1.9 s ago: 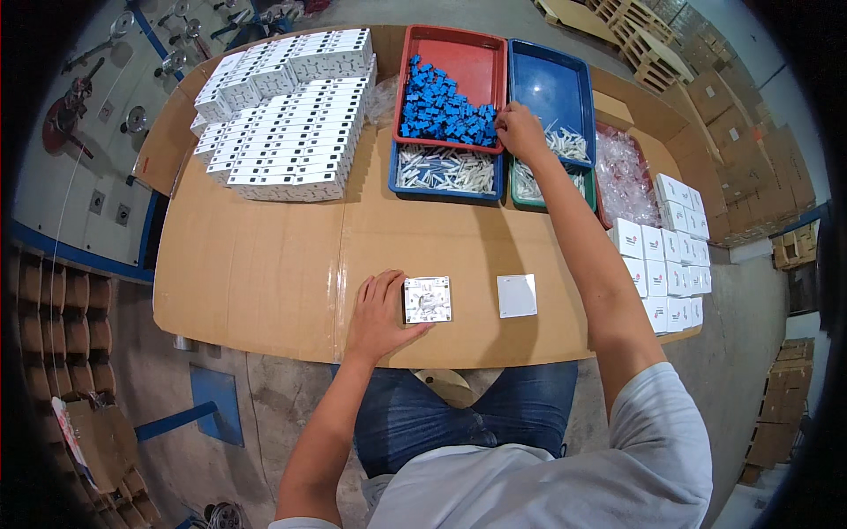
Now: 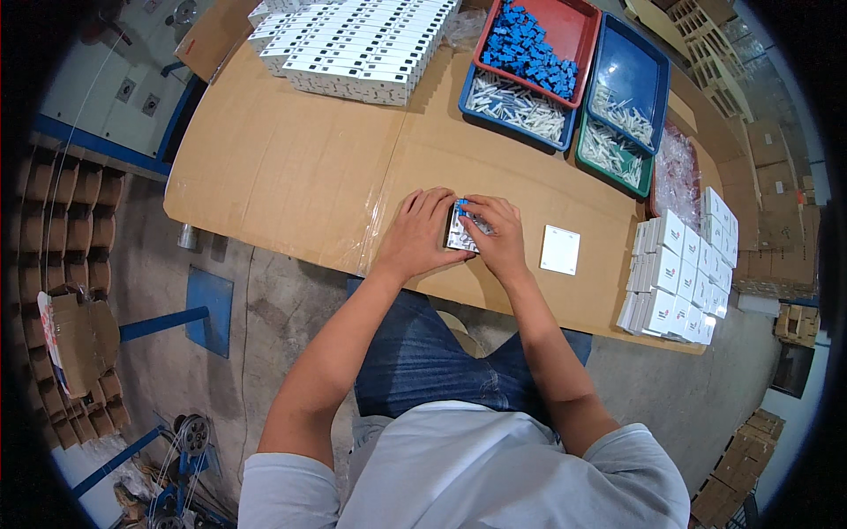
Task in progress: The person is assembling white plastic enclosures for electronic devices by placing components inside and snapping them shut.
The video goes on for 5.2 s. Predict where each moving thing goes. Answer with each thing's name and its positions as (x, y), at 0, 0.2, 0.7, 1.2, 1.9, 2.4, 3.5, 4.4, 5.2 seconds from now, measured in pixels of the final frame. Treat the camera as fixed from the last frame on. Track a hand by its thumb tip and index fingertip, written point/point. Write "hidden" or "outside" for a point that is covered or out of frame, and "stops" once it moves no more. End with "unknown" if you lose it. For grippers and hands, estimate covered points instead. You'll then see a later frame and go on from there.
white plastic enclosure base: (464, 229) (464, 229) (464, 229) (464, 229) (490, 243) (499, 254) (512, 255) (509, 252) (490, 250)
white enclosure lid with logo: (560, 250) (560, 250) (560, 250) (560, 250) (547, 254) (540, 278) (537, 272) (531, 268) (508, 269)
small blue connector: (461, 208) (460, 207) (460, 207) (454, 209) (472, 232) (490, 250) hidden hidden hidden
right hand: (465, 221)/(465, 210) (464, 221)/(465, 210) (463, 221)/(464, 211) (501, 225)/(509, 206) (538, 244)/(539, 220) (516, 274)/(543, 235) (500, 286)/(542, 240) (495, 290)/(533, 245) (507, 286)/(514, 242)

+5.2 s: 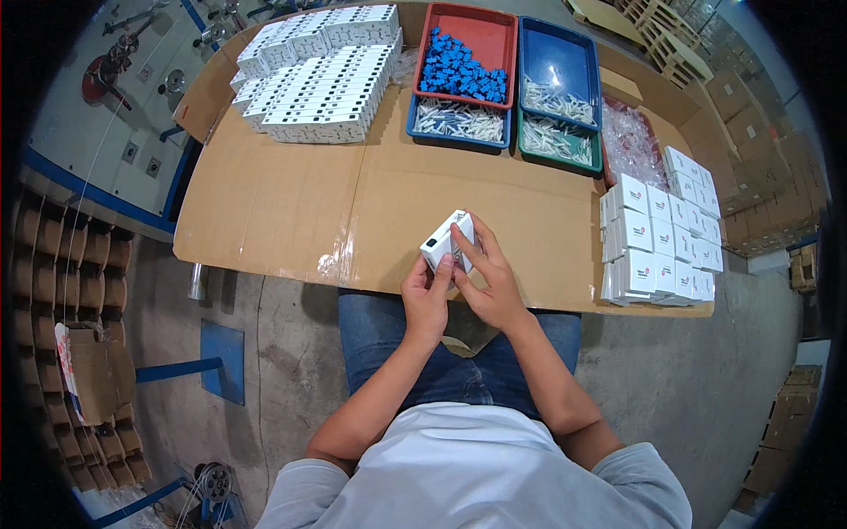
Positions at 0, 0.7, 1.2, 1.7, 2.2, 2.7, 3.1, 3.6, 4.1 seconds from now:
white plastic enclosure base: (446, 242) (479, 268) (462, 272) (460, 279) (458, 279) (467, 280) stops
white enclosure lid with logo: (454, 247) (487, 272) (466, 271) (463, 276) (482, 274) (471, 279) stops
left hand: (448, 258)/(448, 244) (479, 288)/(474, 266) (452, 257)/(460, 254) (433, 248)/(455, 244) (434, 249)/(481, 254) (435, 249)/(477, 243) stops
right hand: (463, 267)/(457, 224) (524, 224)/(497, 248) (462, 298)/(464, 237) (471, 307)/(470, 241) (478, 310)/(468, 262) (472, 316)/(458, 274) (476, 313)/(462, 270) (474, 316)/(459, 271) (473, 315)/(456, 274)

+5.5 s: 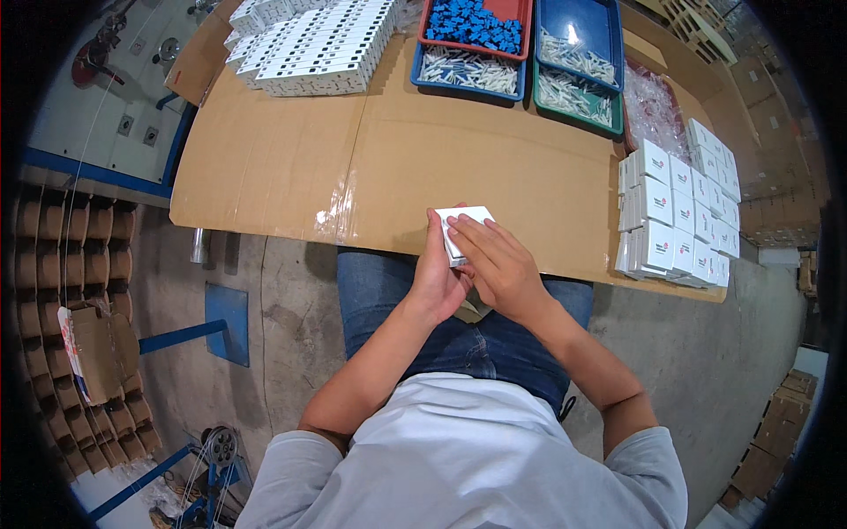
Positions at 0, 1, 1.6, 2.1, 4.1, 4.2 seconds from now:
white plastic enclosure base: (464, 238) (468, 235) (467, 238) (471, 226) (447, 208) (449, 207)
white enclosure lid with logo: (467, 233) (476, 233) (474, 236) (474, 229) (449, 213) (451, 213)
left hand: (429, 212)/(467, 207) (431, 205)/(480, 210) (432, 207)/(480, 209) (450, 211)/(471, 202) (445, 222)/(432, 198) (443, 220)/(428, 197)
right hand: (468, 269)/(453, 229) (473, 270)/(455, 225) (471, 277)/(451, 231) (471, 256)/(499, 188) (472, 234)/(490, 200) (470, 236)/(493, 200)

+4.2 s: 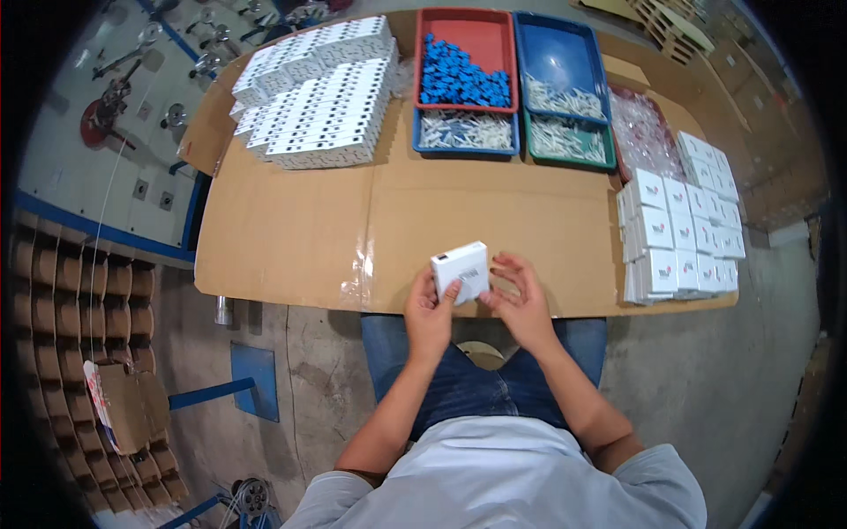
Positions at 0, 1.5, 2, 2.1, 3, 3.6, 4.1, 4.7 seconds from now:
white plastic enclosure base: (461, 270) (360, 45) hidden hidden hidden hidden hidden hidden
white enclosure lid with logo: (463, 275) (361, 47) hidden hidden hidden hidden hidden hidden
white plastic enclosure base: hidden hidden hidden hidden (721, 227) (735, 222) (677, 253) (542, 279)
white enclosure lid with logo: hidden hidden hidden hidden (724, 225) (738, 221) (680, 260) (547, 276)
left hand: (456, 282)/(441, 262) (362, 255)/(346, 249) (355, 260)/(342, 253) (347, 259)/(337, 252) (334, 243)/(327, 234) (373, 267)/(365, 254) (591, 270)/(595, 252) (511, 227)/(547, 230)
right hand: (482, 294)/(501, 257) (351, 57)/(362, 48) (350, 76)/(354, 74) (356, 108)/(359, 105) (715, 216)/(721, 221) (727, 220)/(738, 222) (697, 261)/(700, 233) (568, 326)/(584, 260)

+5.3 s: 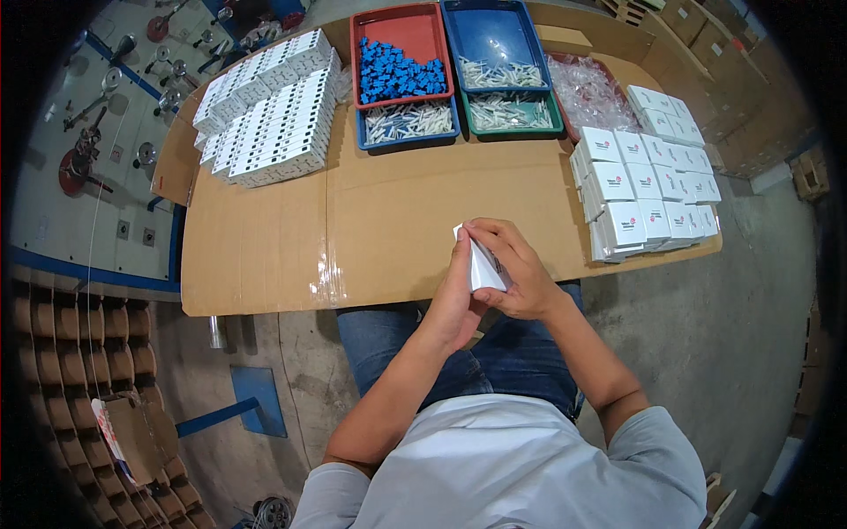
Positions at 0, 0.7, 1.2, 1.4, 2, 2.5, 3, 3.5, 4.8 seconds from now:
white plastic enclosure base: (476, 261) (475, 261) (466, 283) (459, 286) (461, 288) (463, 276) (466, 284) (446, 277) (428, 232)
white enclosure lid with logo: (484, 261) (486, 258) (472, 281) (465, 284) (470, 286) (474, 276) (481, 276) (456, 274) (490, 221)
left hand: (456, 230)/(492, 232) (463, 240)/(480, 230) (441, 259)/(476, 265) (435, 266)/(469, 266) (442, 274)/(468, 269) (450, 260)/(473, 260) (450, 268)/(473, 264) (448, 279)/(429, 244) (449, 248)/(394, 217)
right hand: (471, 297)/(471, 227) (496, 285)/(480, 231) (456, 312)/(455, 264) (449, 311)/(447, 270) (459, 310)/(455, 269) (462, 311)/(458, 251) (483, 302)/(465, 258) (446, 303)/(444, 249) (496, 243)/(513, 215)

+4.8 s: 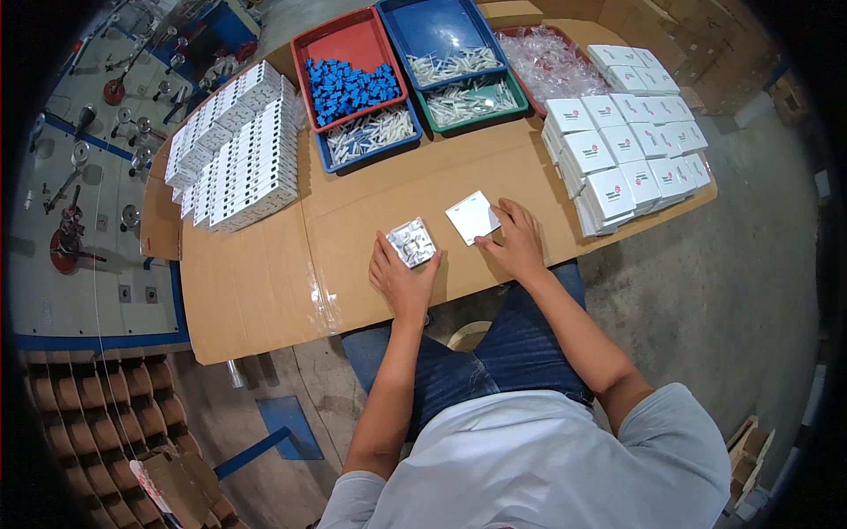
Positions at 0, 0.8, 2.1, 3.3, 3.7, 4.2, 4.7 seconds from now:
small clear plastic bag: hidden hidden (549, 112) (429, 248) (437, 262) (449, 260) (445, 256)
left hand: (437, 254)/(377, 234) (440, 259)/(384, 233) (441, 239)/(426, 220) (408, 246)/(411, 247) (415, 251)/(418, 255) (447, 259)/(442, 259) (433, 256)/(432, 258)
right hand: (484, 239)/(496, 207) (572, 90)/(568, 88) (559, 108)/(551, 97) (465, 245)/(461, 244) (458, 253)/(457, 260) (452, 241)/(456, 256) (452, 256)/(456, 250)

